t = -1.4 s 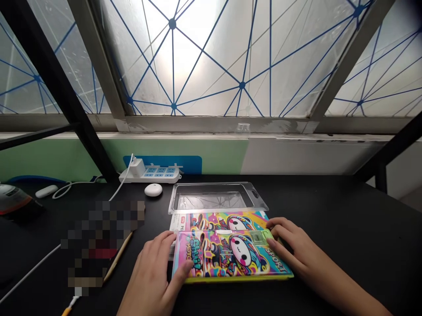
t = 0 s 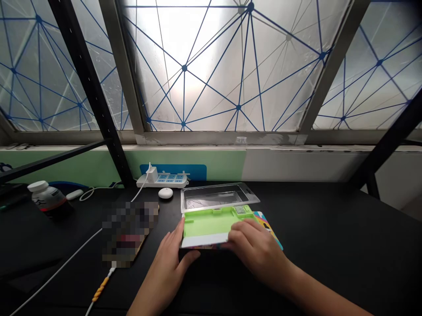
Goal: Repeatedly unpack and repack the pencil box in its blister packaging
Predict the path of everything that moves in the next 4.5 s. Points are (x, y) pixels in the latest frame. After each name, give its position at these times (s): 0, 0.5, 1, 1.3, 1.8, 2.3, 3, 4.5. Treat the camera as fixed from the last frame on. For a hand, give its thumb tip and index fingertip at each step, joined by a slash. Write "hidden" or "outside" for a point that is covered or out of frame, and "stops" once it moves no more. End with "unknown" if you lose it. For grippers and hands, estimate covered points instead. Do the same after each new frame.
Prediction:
colorful green pencil box: (219, 228) (223, 231) (224, 232) (223, 231) (221, 183) (216, 195) (222, 196) (213, 203)
printed cardboard backing card: (265, 224) (265, 224) (265, 224) (265, 224) (265, 224) (265, 224) (230, 231) (285, 219)
clear plastic blister tray: (218, 196) (218, 196) (218, 196) (218, 196) (218, 196) (218, 196) (224, 197) (213, 205)
left hand: (193, 247)/(189, 218) (180, 235)/(179, 218) (177, 233)/(175, 219) (179, 234)/(178, 219) (204, 199)/(201, 185) (200, 201)/(198, 196) (218, 191)/(213, 182) (215, 197)/(213, 195)
right hand: (226, 240)/(229, 243) (238, 289)/(234, 264) (261, 240)/(255, 226) (257, 245)/(254, 215) (248, 193)/(243, 178) (240, 198)/(236, 187) (219, 243)/(213, 217) (248, 201)/(253, 206)

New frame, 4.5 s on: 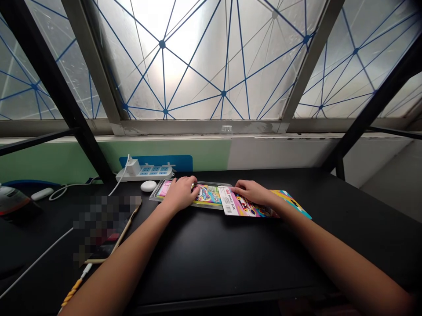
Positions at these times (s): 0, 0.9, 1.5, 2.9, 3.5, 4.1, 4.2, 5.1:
colorful green pencil box: (198, 193) (197, 193) (208, 201) hidden hidden (206, 185) (205, 187) (216, 195)
printed cardboard backing card: (264, 203) (268, 199) (264, 205) (219, 198) (224, 198) (207, 193) (207, 194) (216, 210)
clear plastic blister tray: (196, 195) (197, 195) (205, 200) hidden hidden (204, 185) (204, 188) (216, 197)
left hand: (199, 186)/(198, 185) (200, 187)/(200, 185) (208, 180)/(212, 179) (189, 185)/(189, 174) (188, 179)/(186, 176) (160, 157)/(176, 165) (161, 156)/(177, 165) (211, 210)/(212, 180)
right hand: (232, 188)/(237, 193) (237, 185)/(242, 189) (230, 188)/(236, 194) (219, 184)/(221, 183) (236, 186)/(240, 188) (233, 190)/(238, 192) (232, 193)/(236, 195) (230, 200)/(228, 182)

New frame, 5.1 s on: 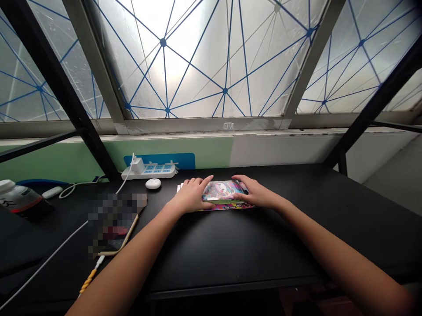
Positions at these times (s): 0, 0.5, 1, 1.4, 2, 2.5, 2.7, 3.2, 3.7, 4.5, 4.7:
colorful green pencil box: (219, 191) (223, 186) (222, 183) hidden hidden hidden hidden hidden hidden (210, 192) (206, 189)
printed cardboard backing card: (219, 205) (221, 189) (222, 179) (213, 191) (213, 191) (218, 191) (218, 192) (221, 192) (234, 191) (264, 191) (272, 188)
clear plastic blister tray: (219, 193) (222, 187) (222, 188) hidden hidden hidden hidden hidden hidden (210, 193) (207, 190)
left hand: (214, 206)/(215, 177) (218, 200)/(222, 175) (216, 186)/(209, 167) (226, 199)/(218, 194) (210, 193)/(204, 179) (216, 199)/(211, 180) (214, 210)/(212, 178) (213, 210)/(209, 180) (211, 192)/(208, 177) (211, 188)/(204, 177) (204, 186)/(199, 175)
right hand: (232, 196)/(231, 178) (236, 195)/(240, 175) (234, 190)/(236, 175) (227, 201)/(219, 193) (223, 198)/(220, 183) (212, 212)/(207, 192) (214, 213)/(207, 192) (225, 215)/(215, 192) (236, 208)/(231, 193) (241, 198)/(227, 187) (252, 192)/(236, 185)

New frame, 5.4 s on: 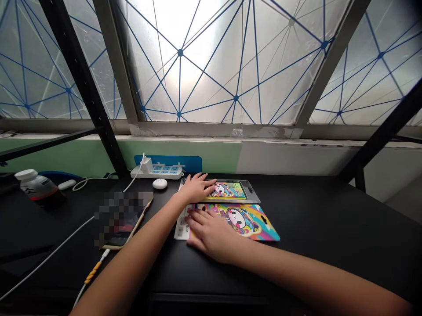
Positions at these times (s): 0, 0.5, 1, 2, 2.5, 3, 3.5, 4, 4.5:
colorful green pencil box: (219, 190) (216, 189) (220, 190) (215, 188) (217, 185) (221, 221) (223, 220) (227, 222) (228, 222)
printed cardboard backing card: (228, 222) (220, 194) stops
clear plastic blister tray: (221, 190) (221, 190) (220, 187) (217, 185) stops
left hand: (215, 188)/(216, 181) (212, 185)/(210, 189) (213, 188)/(211, 187) (198, 190)/(197, 179) (192, 194)/(199, 184) (189, 234)/(196, 218) (193, 233)/(187, 204) (194, 238)/(184, 205) (194, 223)/(192, 216)
right hand: (189, 241)/(184, 223) (214, 196)/(216, 204) (230, 197)/(229, 187) (231, 192)/(231, 180) (242, 186)/(238, 176) (256, 230)/(245, 218) (251, 232)/(242, 209) (259, 198)/(252, 197) (258, 220)/(255, 207)

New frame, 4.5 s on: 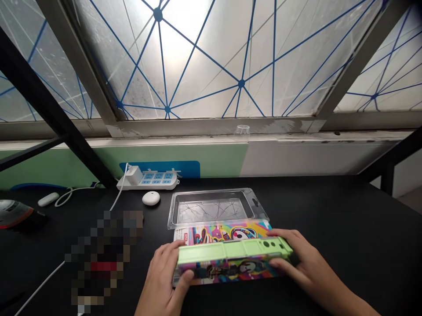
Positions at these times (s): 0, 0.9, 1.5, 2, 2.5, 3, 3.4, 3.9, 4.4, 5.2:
colorful green pencil box: (234, 258) (221, 260) (222, 258) (229, 260) (228, 263) (228, 256) (221, 192) (218, 205) (209, 202) (204, 202)
printed cardboard backing card: (226, 237) (226, 237) (226, 237) (226, 237) (226, 237) (226, 237) (226, 237) (226, 237) (230, 259) (241, 272)
clear plastic blister tray: (216, 208) (216, 208) (216, 208) (216, 208) (216, 208) (216, 208) (216, 208) (216, 208) (212, 206) (204, 206)
left hand: (190, 268)/(189, 248) (192, 281)/(181, 234) (192, 283)/(188, 238) (191, 280)/(187, 241) (162, 271)/(173, 232) (193, 275)/(183, 237) (201, 207)/(191, 183) (203, 217)/(194, 198) (207, 214)/(206, 201) (202, 205)/(202, 201)
right hand: (272, 253)/(267, 233) (222, 242)/(219, 237) (229, 249)/(226, 242) outside/(264, 277) (283, 271)/(268, 243) (279, 272)/(270, 245) (260, 208)/(255, 189) (245, 220)/(238, 204) (233, 274)/(217, 236) (238, 235)/(245, 232)

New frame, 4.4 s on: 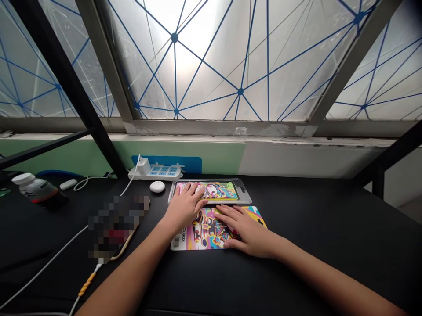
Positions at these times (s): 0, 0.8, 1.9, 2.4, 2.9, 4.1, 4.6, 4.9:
colorful green pencil box: (208, 190) (203, 191) (201, 209) (205, 212) (209, 215) (196, 214) hidden hidden
printed cardboard backing card: (221, 228) (229, 239) (272, 220) (288, 217) (275, 223) (241, 218) (218, 215) (226, 217)
clear plastic blister tray: (210, 191) (204, 192) (201, 211) (205, 213) (209, 215) (192, 215) hidden hidden
left hand: (205, 200)/(206, 191) (202, 192)/(202, 191) (207, 210)/(212, 199) unknown
right hand: (225, 247)/(213, 217) (231, 218)/(238, 216) (249, 201)/(252, 206) (258, 200)/(264, 203) (248, 203)/(252, 205) (225, 210)/(225, 195) (215, 203)/(218, 195) (254, 200)/(254, 199)

